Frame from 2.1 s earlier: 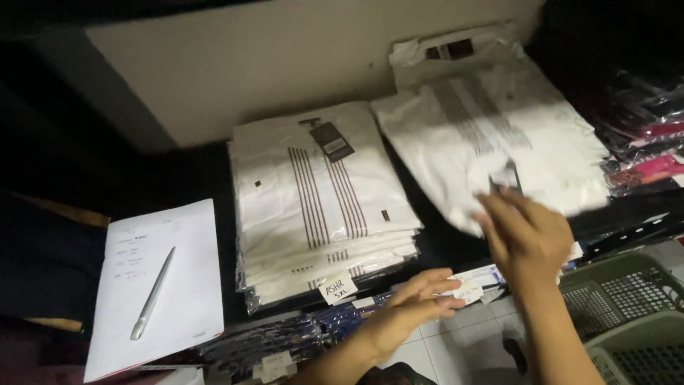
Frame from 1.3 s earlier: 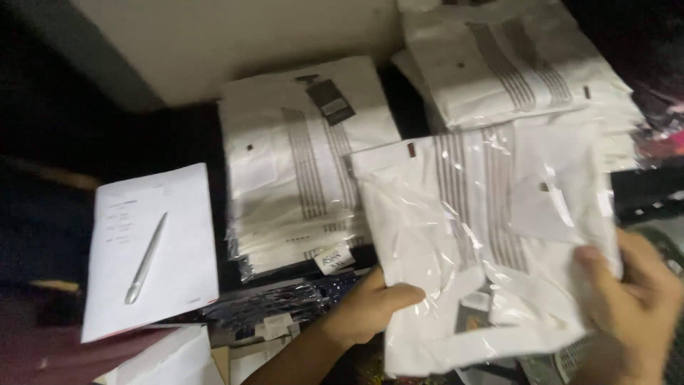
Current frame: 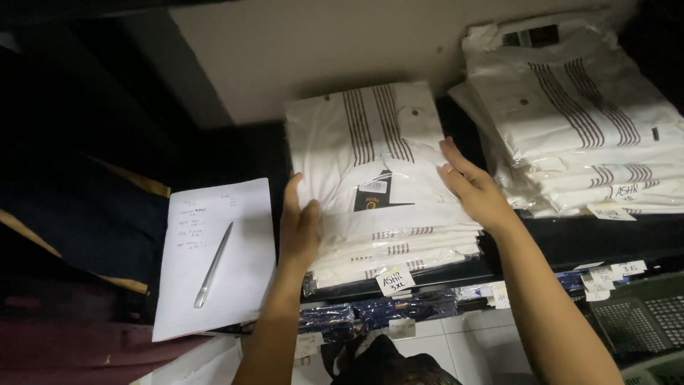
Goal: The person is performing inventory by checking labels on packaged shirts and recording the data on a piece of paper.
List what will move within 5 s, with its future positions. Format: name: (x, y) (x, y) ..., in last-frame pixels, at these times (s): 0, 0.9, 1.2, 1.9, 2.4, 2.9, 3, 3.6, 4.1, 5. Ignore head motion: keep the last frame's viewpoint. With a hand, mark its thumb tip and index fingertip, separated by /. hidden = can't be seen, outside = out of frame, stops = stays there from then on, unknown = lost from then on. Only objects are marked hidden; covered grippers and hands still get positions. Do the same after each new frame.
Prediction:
packaged white striped shirt: (574, 96) (572, 127) (512, 219) (484, 246) (380, 135) (370, 152) stops
packaged white striped shirt: hidden hidden (586, 108) (586, 108) (586, 108) (586, 108) (586, 108) (586, 108) (577, 198) (597, 222)
left hand: (317, 205)/(302, 175) (361, 235)/(351, 205) (454, 280)/(484, 272) (415, 303)/(412, 242) (311, 189)/(264, 152) (312, 206)/(295, 185) (311, 203)/(297, 186) (350, 254)/(350, 237) (522, 278)/(527, 254) (522, 276)/(516, 240)
right hand: (445, 165)/(443, 143) (563, 177)/(561, 168) (505, 357)/(488, 318) (589, 243)/(574, 221) (473, 136)/(473, 129) (444, 152)/(449, 139) (441, 154)/(442, 146) (547, 191)/(551, 172) (550, 331)/(545, 291) outside

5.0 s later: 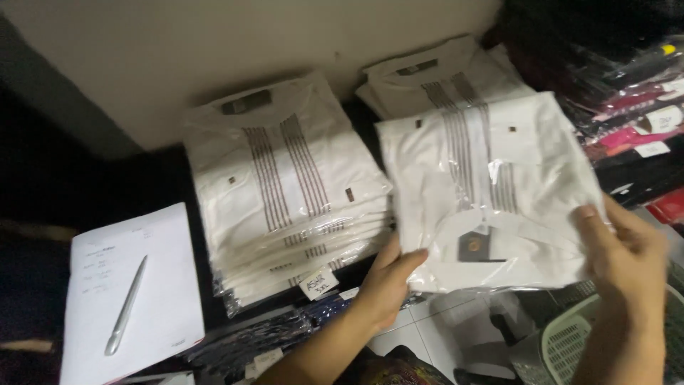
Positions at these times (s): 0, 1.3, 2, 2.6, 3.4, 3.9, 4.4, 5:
packaged white striped shirt: (486, 192) (291, 155) (291, 159) (297, 161) (290, 161) (265, 165) stops
packaged white striped shirt: (447, 83) (447, 83) (447, 83) (447, 83) (447, 83) (447, 83) (537, 164) (531, 174)
left hand: (425, 254)/(422, 221) (221, 224)/(178, 184) (250, 245)/(212, 197) (251, 252)/(213, 208) (252, 245)/(233, 199) (468, 232)/(459, 211) (484, 220)/(448, 184) (478, 226)/(444, 186)
right hand: (580, 209)/(581, 188) (364, 159)/(367, 152) (352, 213)/(362, 167) (354, 216)/(358, 172) (363, 215)/(370, 166) (517, 169)/(523, 126) (575, 256)/(566, 221) (575, 202)/(580, 178)

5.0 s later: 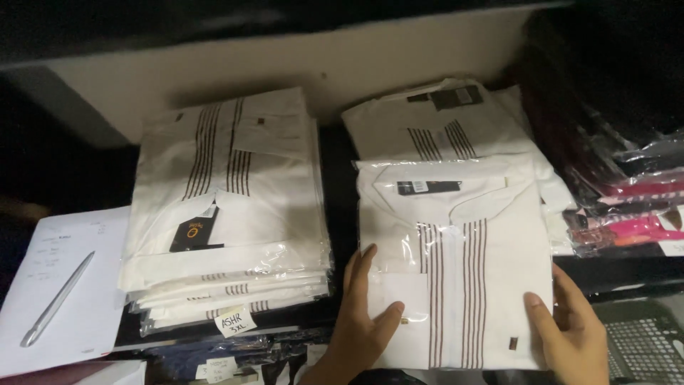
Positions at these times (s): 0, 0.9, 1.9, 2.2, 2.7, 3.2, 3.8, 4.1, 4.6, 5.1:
packaged white striped shirt: (453, 267) (414, 208) (264, 162) (257, 166) (251, 166) (265, 180) (271, 168) (255, 170) (288, 152) (298, 149)
left hand: (397, 305)/(375, 249) (213, 247)/(196, 167) (148, 202)/(140, 175) (148, 203)/(142, 178) (141, 180)/(126, 150) (192, 132)/(188, 118) (194, 141)/(137, 112) (141, 220)/(159, 197) (196, 221)/(209, 211) (48, 268)/(18, 253)
right hand: (531, 299)/(549, 269) (456, 235)/(485, 180) (282, 182)/(304, 168) (275, 184)/(300, 167) (252, 152)/(292, 118) (233, 119)/(258, 98) (274, 113)/(290, 92) (284, 198)/(299, 181) (358, 192)/(348, 186) (336, 228)/(334, 200)

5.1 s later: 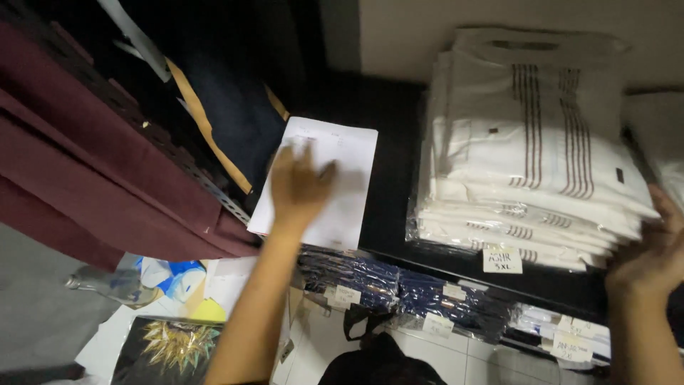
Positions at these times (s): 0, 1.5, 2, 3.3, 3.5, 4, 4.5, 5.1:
white paper notebook: (318, 187) (333, 227) (318, 247) (306, 236) (306, 236) (302, 236) (313, 218) (334, 225)
silver pen: hidden (411, 190) (361, 179) (353, 185) (353, 183) (374, 165) (358, 159) (374, 172)
left hand: (333, 162)/(307, 141) (313, 190)/(298, 157) (301, 233)/(289, 192) (291, 225)/(290, 194) (292, 226)/(291, 193) (281, 301)/(294, 224) (272, 230)/(296, 214) (463, 267)/(491, 212)
right hand: (682, 222)/(656, 191) (366, 180)/(355, 184) (322, 195)/(322, 182) (314, 192)/(324, 196) (315, 191)/(326, 197) (339, 170)/(349, 173) (371, 167)/(379, 164) (538, 301)/(551, 285)

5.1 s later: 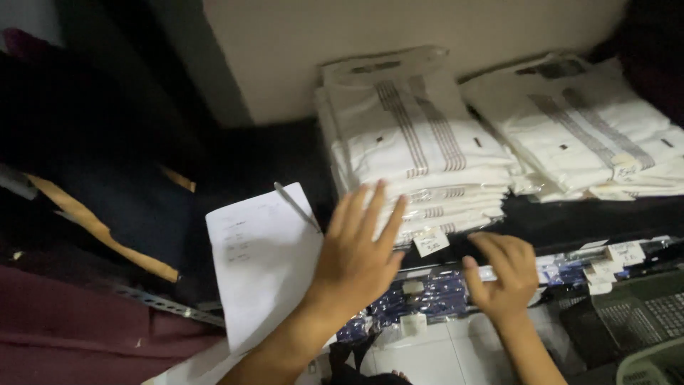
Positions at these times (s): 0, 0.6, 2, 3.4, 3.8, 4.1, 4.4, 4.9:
packaged white striped shirt: (411, 115) (408, 158) (432, 211) (421, 203) (424, 135) (411, 124) (395, 119) (388, 104)
left hand: (404, 252)/(404, 197) (388, 256)/(434, 208) (323, 209)/(319, 179) (348, 183)/(335, 158) (440, 118)/(464, 58) (456, 187)/(474, 149) (460, 194)/(485, 161) (447, 128)/(489, 107)
right hand: (469, 254)/(472, 237) (492, 242)/(485, 224) (495, 246)/(496, 240) (486, 266)/(489, 244) (478, 195)/(482, 219) (509, 205)/(511, 207) (511, 204)/(510, 212) (519, 206)/(514, 218)

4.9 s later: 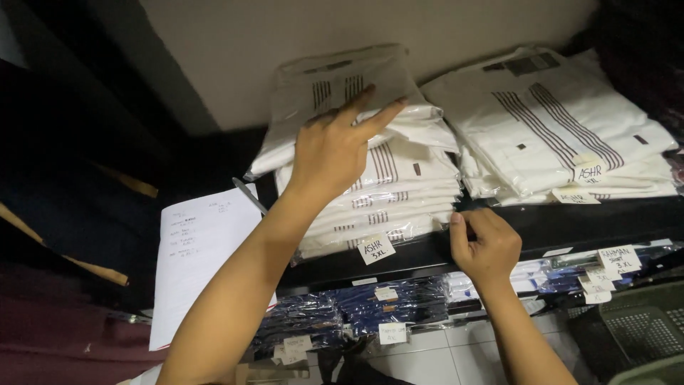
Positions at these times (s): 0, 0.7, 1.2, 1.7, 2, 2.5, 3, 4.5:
packaged white striped shirt: (344, 105) (358, 113) (353, 103) (360, 111) (362, 103) (354, 104) stops
left hand: (363, 130)/(401, 106) (371, 192)/(398, 127) (358, 166)/(359, 130) (377, 173)/(399, 153) (402, 132)/(432, 137) (393, 186)/(410, 162) (411, 187)/(412, 163) (400, 192)/(410, 162)
right hand: (458, 212)/(455, 225) (456, 215)/(457, 229) (464, 219)/(460, 234) (465, 217)/(464, 234) (466, 216)/(464, 232) (466, 218)/(464, 234) (468, 215)/(465, 231) (471, 213)/(465, 225)

